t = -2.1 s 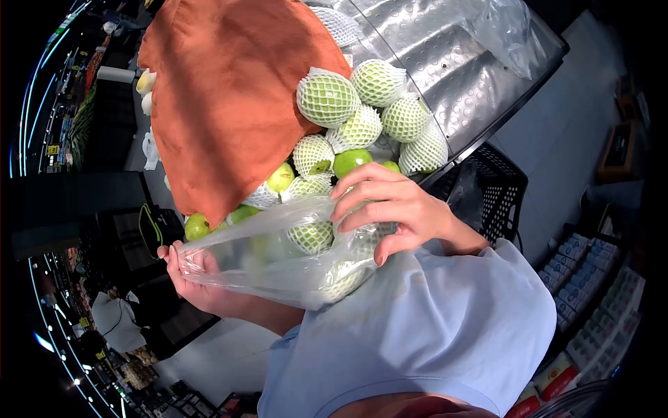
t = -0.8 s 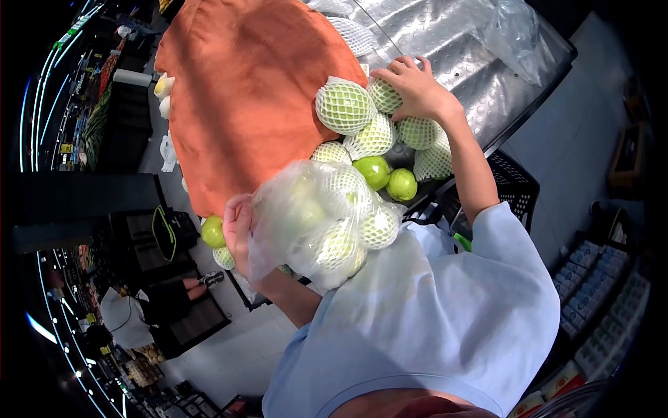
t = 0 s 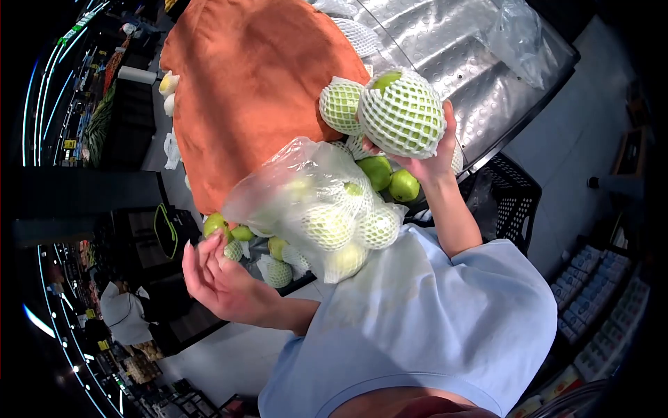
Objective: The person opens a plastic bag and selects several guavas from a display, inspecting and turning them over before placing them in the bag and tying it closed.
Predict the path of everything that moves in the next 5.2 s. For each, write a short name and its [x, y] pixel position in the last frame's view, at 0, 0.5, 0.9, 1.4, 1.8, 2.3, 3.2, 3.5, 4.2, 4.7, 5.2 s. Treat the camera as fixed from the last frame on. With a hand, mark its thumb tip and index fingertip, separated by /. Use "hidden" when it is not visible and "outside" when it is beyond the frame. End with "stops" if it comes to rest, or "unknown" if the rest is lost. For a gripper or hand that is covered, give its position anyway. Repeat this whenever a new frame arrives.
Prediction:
clear plastic bag of guavas: [322, 209] [322, 209] [322, 209] [322, 209] [322, 209] [322, 209] [319, 224] [324, 229] [327, 228] [324, 228] [339, 219]
green guava in white foam net: [402, 113] [358, 197] [300, 219] [286, 221] [294, 229] [298, 200] [303, 104] [259, 198] [274, 194] [281, 189] [301, 180]
left hand: [220, 254]/[185, 240] [379, 279]/[297, 185] [340, 279]/[244, 210] [254, 235]/[288, 192] [256, 222]/[309, 195] [315, 232]/[228, 192] [301, 244]/[305, 235] [293, 241]/[293, 230] [281, 231]/[273, 216] [250, 190]/[248, 169] [293, 170]/[292, 160]
right hand: [453, 100]/[380, 88] [410, 235]/[345, 130] [324, 257]/[308, 179] [328, 285]/[306, 199] [328, 226]/[305, 157] [341, 172]/[309, 164] [324, 100]/[304, 82] [270, 207]/[240, 173] [275, 206]/[263, 179] [281, 200]/[275, 175] [428, 145]/[422, 107]

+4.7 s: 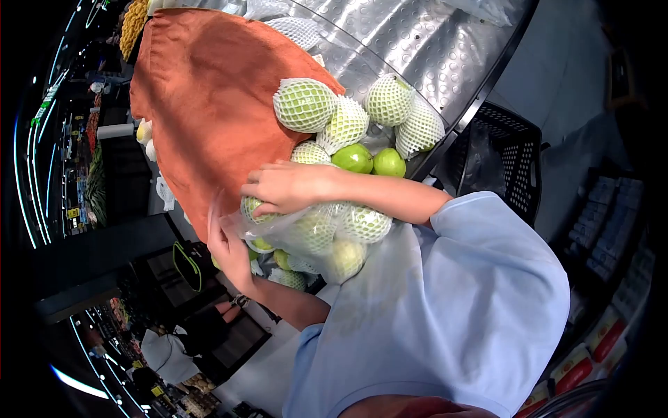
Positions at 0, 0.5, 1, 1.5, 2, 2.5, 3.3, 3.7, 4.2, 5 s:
clear plastic bag of guavas: [315, 232] [330, 219] [326, 218] [316, 224] [272, 233] [272, 233] [272, 233] [272, 233] [302, 237] [304, 240]
green guava in white foam net: [260, 207] [278, 192] [274, 193] [266, 193] stops
green guava in white foam net: [389, 100] [386, 102] [385, 104] [375, 115] [321, 195] [312, 188] [319, 189] [342, 183] [261, 144] [256, 232]
left hand: [229, 217]/[224, 197] [266, 185]/[264, 175] [263, 185]/[263, 178] [242, 219]/[227, 203] [364, 229]/[260, 172] [273, 236]/[247, 175] [346, 235]/[233, 182] [341, 234]/[250, 183] [256, 236]/[252, 229] [250, 240]/[246, 240]
right hand: [261, 218]/[250, 195] [398, 119]/[377, 82] [402, 121]/[372, 84] [397, 123]/[368, 87] [353, 153]/[306, 155] [341, 181]/[311, 163] [342, 162]/[304, 189] [365, 129]/[311, 158] [256, 144]/[248, 119] [247, 231]/[235, 225]

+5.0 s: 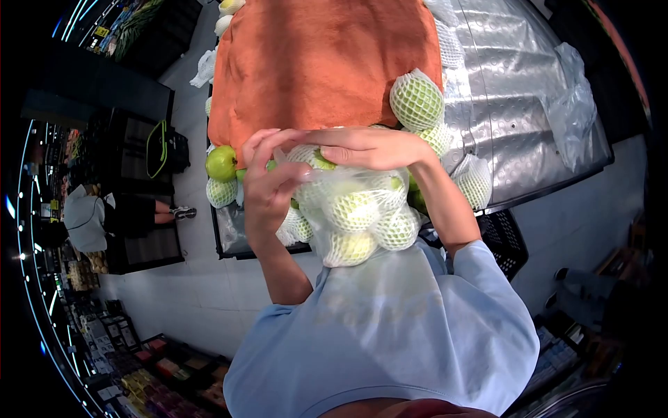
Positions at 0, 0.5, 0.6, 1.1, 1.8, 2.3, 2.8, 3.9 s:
clear plastic bag of guavas: [355, 207] [356, 201] [357, 201] [356, 201] [355, 202] [354, 199] [359, 191] [347, 197]
green guava in white foam net: [345, 141] [345, 141] [345, 141] [345, 141] [345, 145] [340, 148] [344, 147] [342, 154]
green guava in white foam net: [313, 167] [315, 175] [316, 173] [311, 169] [308, 170] [307, 177] [315, 188] [298, 182]
left hand: [308, 169]/[306, 167] [301, 153]/[304, 153] [300, 152]/[303, 152] [303, 155]/[308, 155] [315, 103]/[357, 128] [324, 136]/[357, 137] [333, 164]/[362, 151] [267, 158]/[286, 152]
right hand: [324, 160]/[301, 145] [381, 141]/[376, 138] [383, 154]/[377, 150] [379, 162]/[376, 155] [373, 171]/[357, 162] [381, 153]/[380, 156] [389, 124]/[401, 127] [376, 132]/[395, 146]

